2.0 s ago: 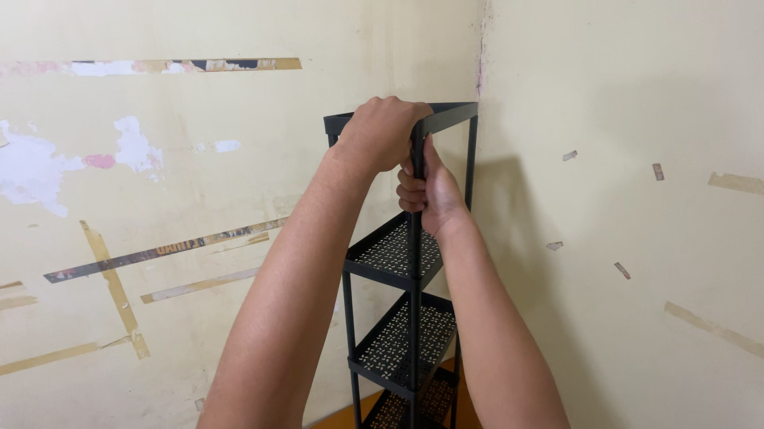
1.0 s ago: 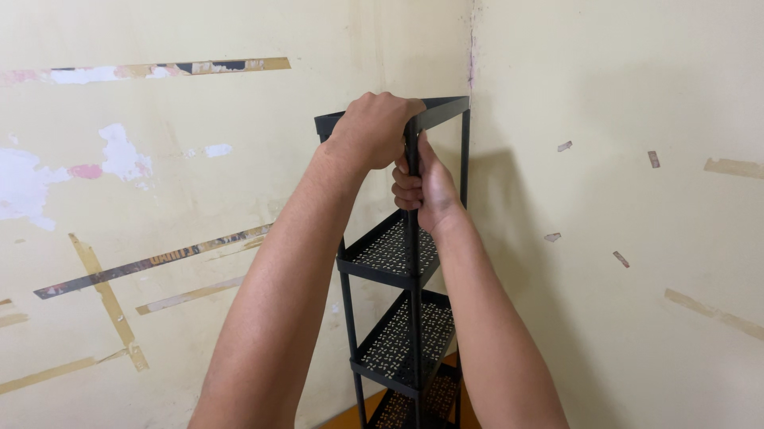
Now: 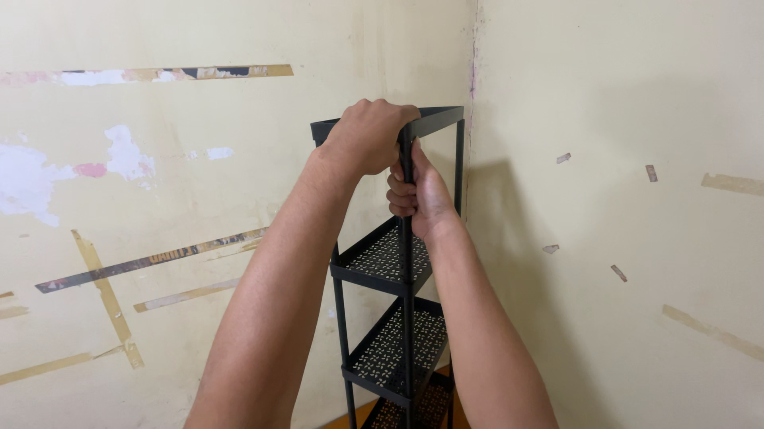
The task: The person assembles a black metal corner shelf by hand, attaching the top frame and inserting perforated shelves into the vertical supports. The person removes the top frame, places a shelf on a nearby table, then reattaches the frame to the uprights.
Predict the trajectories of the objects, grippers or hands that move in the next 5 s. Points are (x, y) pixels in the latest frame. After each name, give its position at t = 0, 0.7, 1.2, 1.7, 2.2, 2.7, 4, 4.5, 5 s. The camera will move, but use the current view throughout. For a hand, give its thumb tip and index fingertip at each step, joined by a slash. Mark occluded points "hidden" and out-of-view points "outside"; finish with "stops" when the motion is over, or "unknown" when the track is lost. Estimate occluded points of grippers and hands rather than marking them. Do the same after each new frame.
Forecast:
black perforated shelf tray: (389, 123) (391, 122) (382, 123) (382, 122) (384, 127) (387, 123) (383, 126) (396, 127) (413, 125)
left hand: (384, 150)/(408, 121) (384, 139)/(408, 121) (392, 143)/(401, 127) (396, 146)/(405, 110) (321, 172)/(299, 142) (352, 251)/(361, 254) (356, 262)/(363, 258) (368, 262)/(369, 262) (378, 266)/(380, 257)
right hand: (421, 134)/(405, 177) (422, 132)/(410, 178) (421, 131)/(413, 181) (413, 146)/(407, 182) (406, 201)/(405, 208) (413, 263)/(417, 264) (422, 268)/(423, 266) (437, 267)/(434, 263) (450, 262)/(447, 257)

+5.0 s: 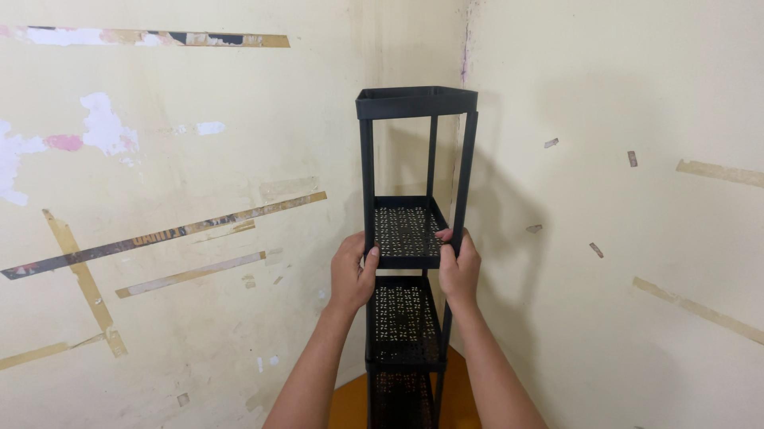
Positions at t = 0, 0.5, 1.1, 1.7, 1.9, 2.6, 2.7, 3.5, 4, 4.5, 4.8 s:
black tiered shelf rack: (405, 292) (409, 289) (399, 289) (390, 292) (389, 293) (393, 297) (393, 297) (387, 293) (389, 292) (385, 293) (383, 294)
black perforated shelf tray: (415, 101) (417, 100) (401, 99) (390, 100) (388, 100) (394, 103) (394, 103) (388, 97) stops
left hand: (375, 247)/(377, 238) (386, 254)/(391, 243) (400, 256)/(396, 253) (409, 259)/(398, 254) (409, 259)/(398, 252) (370, 169)/(376, 129) (374, 146)/(393, 91) (391, 119)/(416, 91) (393, 117)/(417, 92) (387, 125)/(412, 96) (384, 121)/(411, 97)
right hand: (447, 243)/(444, 238) (459, 237)/(455, 231) (458, 229)/(453, 220) (453, 227)/(448, 213) (452, 226)/(447, 214) (469, 212)/(478, 199) (456, 195)/(459, 184) (432, 117)/(398, 146) (429, 114)/(402, 154) stops

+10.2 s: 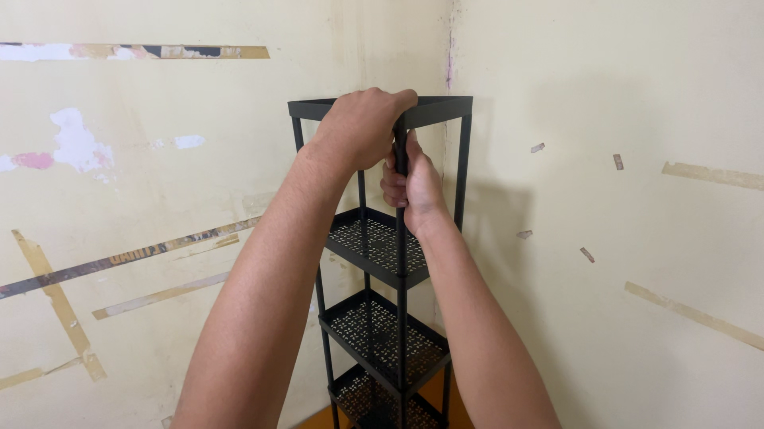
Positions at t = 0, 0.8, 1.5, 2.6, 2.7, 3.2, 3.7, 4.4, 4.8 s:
black tiered shelf rack: (384, 306) (385, 306) (385, 307) (388, 305) (387, 305) (386, 307) (382, 307) (387, 305) (406, 273)
black perforated shelf tray: (382, 111) (381, 109) (382, 112) (384, 107) (384, 108) (384, 111) (383, 111) (380, 83) (373, 61)
left hand: (380, 133)/(403, 107) (378, 134)/(400, 111) (381, 130)/(401, 106) (382, 123)/(406, 103) (381, 128)/(403, 102) (383, 128)/(402, 111) (378, 121)/(396, 109) (364, 108)/(378, 89) (375, 129)/(389, 109)
right hand: (417, 129)/(394, 165) (417, 128)/(395, 165) (418, 128)/(395, 169) (420, 125)/(397, 164) (423, 126)/(397, 166) (420, 127)/(397, 168) (420, 123)/(400, 170) (420, 141)/(397, 151) (468, 125)/(450, 114)

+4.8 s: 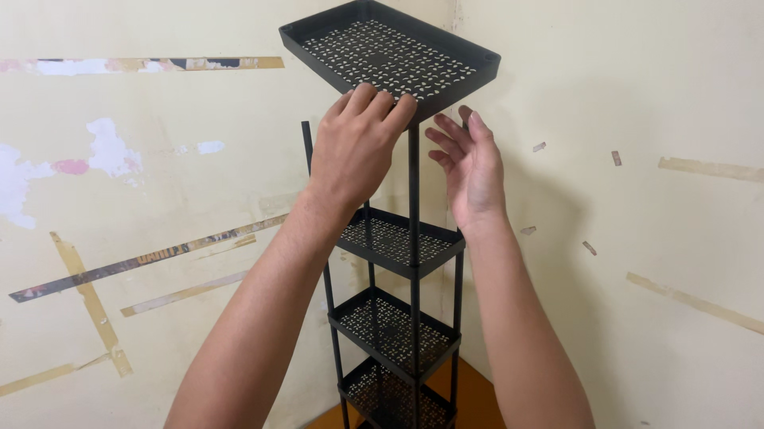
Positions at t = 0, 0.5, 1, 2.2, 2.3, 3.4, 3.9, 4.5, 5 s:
black perforated shelf tray: (387, 60) (442, 91) (522, 166) (699, 296) (695, 296) (713, 290) (684, 285) (648, 297) (637, 308)
left hand: (389, 122)/(402, 103) (410, 211)/(437, 164) (461, 180)/(450, 163) (573, 276)/(576, 266) (574, 278)/(577, 269) (566, 307)/(563, 302) (547, 342)/(542, 334) (544, 361)/(529, 350) (539, 373)/(524, 363)
right hand: (476, 117)/(458, 108) (491, 165)/(486, 142) (596, 280)/(596, 231) (731, 378)/(715, 345) (725, 374)/(710, 343) (658, 378)/(660, 351) (625, 391)/(631, 383) (597, 408)/(605, 403) (589, 421)/(596, 416)

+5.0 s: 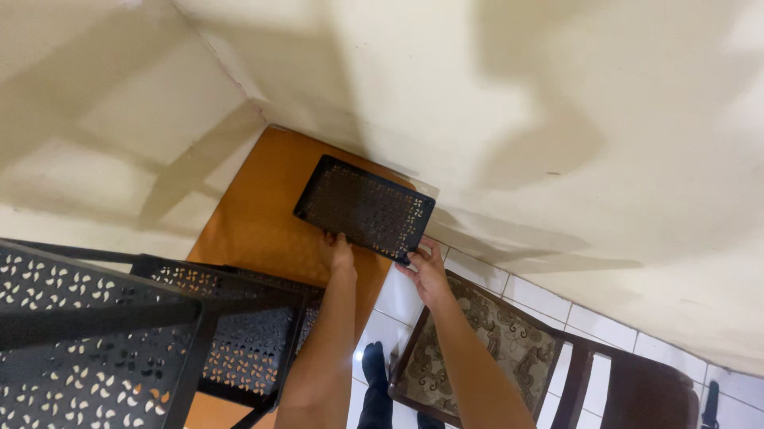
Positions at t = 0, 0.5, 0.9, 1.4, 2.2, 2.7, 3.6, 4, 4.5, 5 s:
left hand: (342, 225)/(325, 215) (345, 240)/(336, 236) (349, 247)/(339, 242) (357, 241)/(355, 234) outside outside unknown
right hand: (408, 252)/(417, 237) (408, 258)/(416, 246) (402, 264)/(411, 244) (404, 289)/(406, 277) (386, 310)/(380, 287) unknown

